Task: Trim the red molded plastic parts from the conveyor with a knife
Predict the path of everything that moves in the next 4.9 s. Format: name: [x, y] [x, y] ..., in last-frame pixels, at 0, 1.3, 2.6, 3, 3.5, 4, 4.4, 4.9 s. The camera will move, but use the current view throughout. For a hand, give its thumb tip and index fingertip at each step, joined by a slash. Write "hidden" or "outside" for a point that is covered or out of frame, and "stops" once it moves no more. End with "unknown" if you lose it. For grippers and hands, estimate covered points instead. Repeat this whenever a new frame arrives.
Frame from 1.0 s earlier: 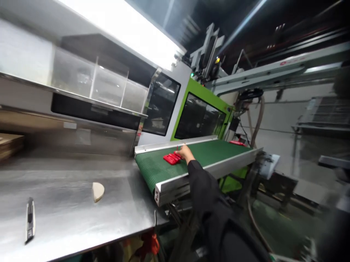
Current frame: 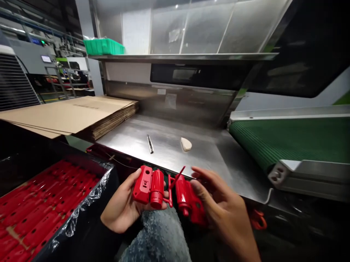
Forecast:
red molded plastic housing: [150, 187] [145, 186] [170, 186] [172, 181] [163, 170] [159, 175] [149, 188] [147, 198]
red molded plastic housing: [190, 202] [190, 200] [187, 220] [179, 230] [176, 224] [178, 225] [184, 227] [182, 227]
thin red plastic sprue: [172, 186] [168, 182] [182, 183] [178, 188] [173, 187] [178, 192] [170, 195] [169, 198]
left hand: [144, 170]/[160, 175] [141, 176]/[150, 178] [144, 193]/[156, 191] [165, 203]/[162, 186] [164, 204]/[158, 184] [172, 214]/[166, 193] [150, 193]/[151, 191] [140, 191]/[141, 180]
right hand: [193, 183]/[192, 169] [190, 206]/[190, 190] [205, 227]/[201, 215] [198, 238]/[194, 225] [191, 227]/[204, 203] [192, 220]/[185, 205] [196, 221]/[184, 210] [188, 216]/[178, 207]

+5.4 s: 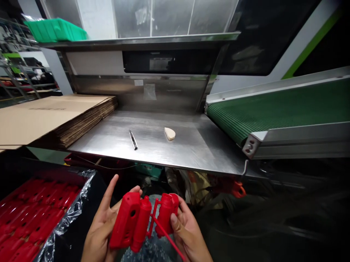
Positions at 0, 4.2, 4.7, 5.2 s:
red molded plastic housing: [131, 221] [183, 222] [156, 221] [120, 219]
red molded plastic housing: [167, 213] [202, 152] stops
slim metal utility knife: [133, 140] [133, 140] [133, 140] [138, 153]
left hand: [117, 199]/[115, 179] [173, 206]/[179, 201] unknown
right hand: [173, 212]/[172, 194] [243, 241]/[233, 233] [157, 125]/[160, 123] [128, 146]/[130, 140]

